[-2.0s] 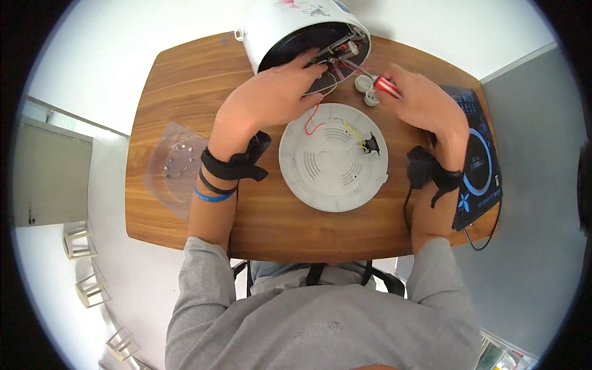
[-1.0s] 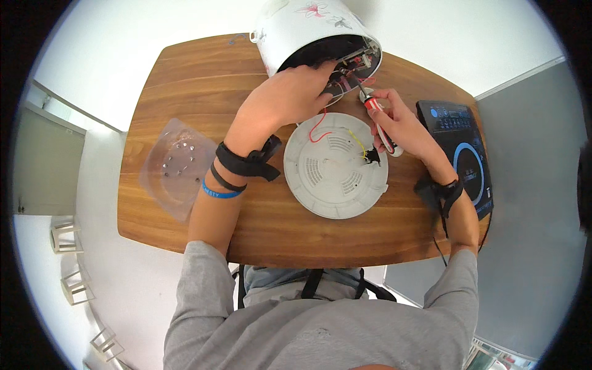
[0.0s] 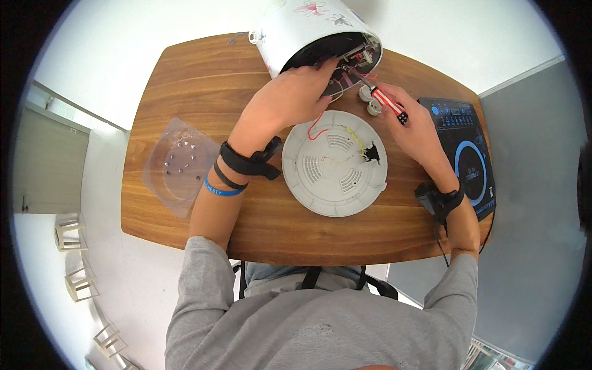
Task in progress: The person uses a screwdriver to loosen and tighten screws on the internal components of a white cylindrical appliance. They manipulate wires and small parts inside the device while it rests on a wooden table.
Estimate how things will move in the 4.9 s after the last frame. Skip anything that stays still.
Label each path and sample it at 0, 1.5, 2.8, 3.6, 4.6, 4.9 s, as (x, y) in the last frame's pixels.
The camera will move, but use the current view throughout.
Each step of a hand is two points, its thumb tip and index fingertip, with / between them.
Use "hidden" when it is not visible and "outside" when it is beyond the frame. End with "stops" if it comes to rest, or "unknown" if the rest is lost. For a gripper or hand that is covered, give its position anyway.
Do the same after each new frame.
red and white handled screwdriver: (379, 95) (386, 86) (385, 84) (386, 80) (381, 83) (381, 81)
left hand: (326, 97)/(336, 59) (323, 94)/(333, 58) (321, 99)/(329, 69) (322, 101)/(331, 69) (321, 107)/(328, 73) (320, 107)/(328, 73)
right hand: (385, 109)/(379, 86) (395, 97)/(407, 77) (403, 96)/(407, 76) (407, 100)/(405, 79) (396, 108)/(386, 97) (400, 101)/(398, 76)

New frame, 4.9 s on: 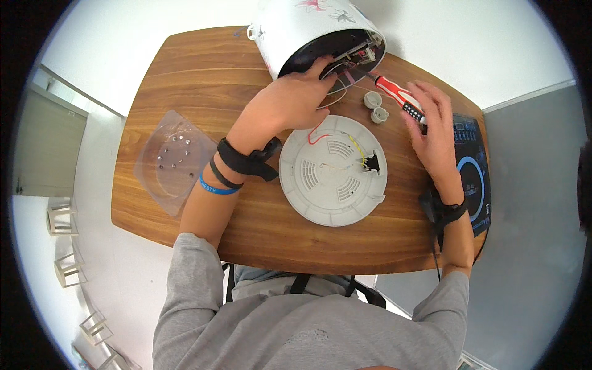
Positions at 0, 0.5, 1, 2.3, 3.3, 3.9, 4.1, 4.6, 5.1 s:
right hand: (405, 111)/(406, 85) (407, 111)/(404, 91) (409, 113)/(402, 87) (401, 114)/(393, 99) (399, 119)/(390, 107) (400, 117)/(397, 90) (402, 117)/(399, 94) (396, 125)/(381, 109) (402, 128)/(387, 115)

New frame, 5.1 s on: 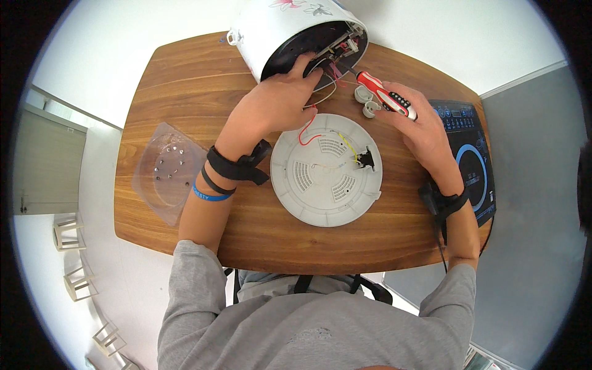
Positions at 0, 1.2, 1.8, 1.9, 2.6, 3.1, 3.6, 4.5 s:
red and white handled screwdriver: (372, 85) (372, 87) (374, 87) (374, 87) (371, 115) (371, 119) (368, 121) (369, 132)
left hand: (311, 109)/(317, 72) (314, 108)/(320, 72) (312, 108)/(320, 71) (312, 107)/(319, 72) (318, 103)/(323, 82) (318, 98)/(317, 95) (316, 100)/(307, 105) (177, 159)/(178, 154)
right hand: (395, 121)/(379, 109) (390, 124)/(377, 111) (394, 120)/(381, 103) (393, 120)/(382, 104) (389, 141)/(384, 128) (388, 141)/(388, 131) (381, 136)/(372, 124) (378, 146)/(359, 116)

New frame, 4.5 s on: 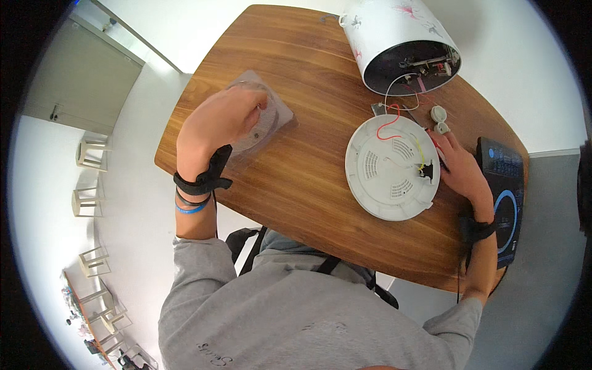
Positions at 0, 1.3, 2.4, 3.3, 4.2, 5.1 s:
red and white handled screwdriver: (436, 148) (435, 140) (453, 130) (508, 124) (491, 103) (451, 115)
white floral rice cooker body: (401, 44) (420, 44) (401, 44) (405, 39) (403, 45) (413, 44)
left hand: (258, 108)/(260, 104) (410, 124)/(421, 99) (380, 83)/(381, 57) (418, 101)/(438, 75) (365, 63)/(347, 50) (401, 14)/(383, 12)
right hand: (436, 163)/(429, 131) (455, 105)/(457, 100) (449, 134)/(443, 112) (493, 118)/(497, 106) (466, 96)/(480, 81) (432, 99)/(444, 104)

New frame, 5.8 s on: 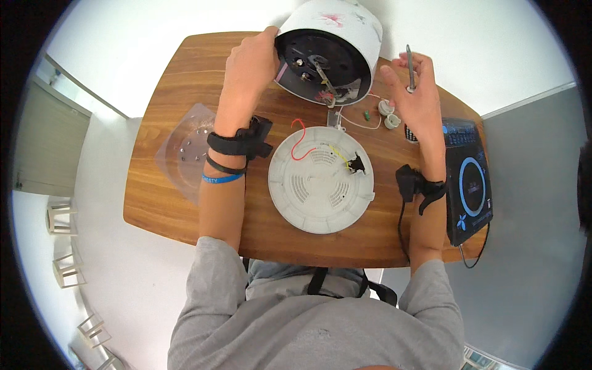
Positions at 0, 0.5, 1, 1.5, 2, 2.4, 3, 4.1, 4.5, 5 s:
red and white handled screwdriver: (411, 91) (398, 111) (406, 111) (425, 111) (381, 104) (386, 109) (375, 98) (366, 92) (367, 97) (363, 99)
white floral rice cooker body: (329, 51) (346, 60) (339, 64) (350, 68) (364, 71) (373, 71) (366, 69) (369, 72) (372, 82) (363, 80)
left hand: (273, 47)/(274, 34) (320, 40)/(324, 28) (285, 53)/(289, 32) (298, 57)/(303, 40) (310, 70)/(332, 26) (319, 66)/(348, 27) (317, 82)/(333, 43) (316, 79)/(335, 34) (321, 86)/(349, 39) (298, 88)/(335, 41)
right hand: (380, 69)/(401, 59) (371, 88)/(389, 57) (374, 96)/(391, 66) (412, 109)/(411, 84) (377, 114)/(358, 79) (386, 115)/(358, 82) (375, 106)/(376, 86) (375, 103)/(366, 82) (379, 110)/(368, 91) (374, 110)/(364, 93)

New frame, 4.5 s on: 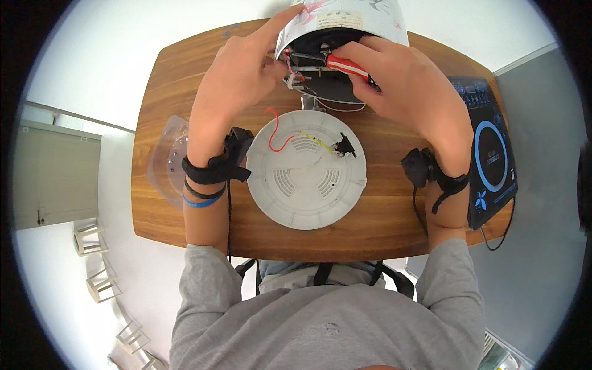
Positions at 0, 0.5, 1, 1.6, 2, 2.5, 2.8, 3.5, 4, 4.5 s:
red and white handled screwdriver: (340, 65) (336, 67) (325, 72) (331, 73) (332, 73) (330, 76) (344, 78) (361, 82) (364, 76) (377, 88)
white floral rice cooker body: (342, 44) (336, 45) (333, 44) (336, 40) (334, 39) (338, 44) (338, 43) (343, 38) (330, 35) (334, 36)
round white vented base cover with wires: (307, 169) (307, 169) (307, 169) (307, 169) (307, 169) (307, 169) (307, 169) (249, 129) (221, 90) (221, 90)
left hand: (282, 65)/(300, 4) (264, 73)/(288, 11) (266, 68)/(282, 13) (272, 62)/(285, 10) (271, 68)/(284, 14) (270, 72)/(285, 17) (265, 94)/(273, 47) (211, 94)/(221, 86) (255, 71)/(253, 35) (287, 81)/(277, 20)
right hand: (359, 77)/(340, 56) (353, 78)/(334, 60) (339, 84)/(325, 65) (348, 92)/(329, 76) (351, 89)/(329, 72) (353, 92)/(334, 66) (360, 85)/(345, 54) (368, 93)/(360, 49) (381, 87)/(379, 59) (401, 100)/(397, 80)

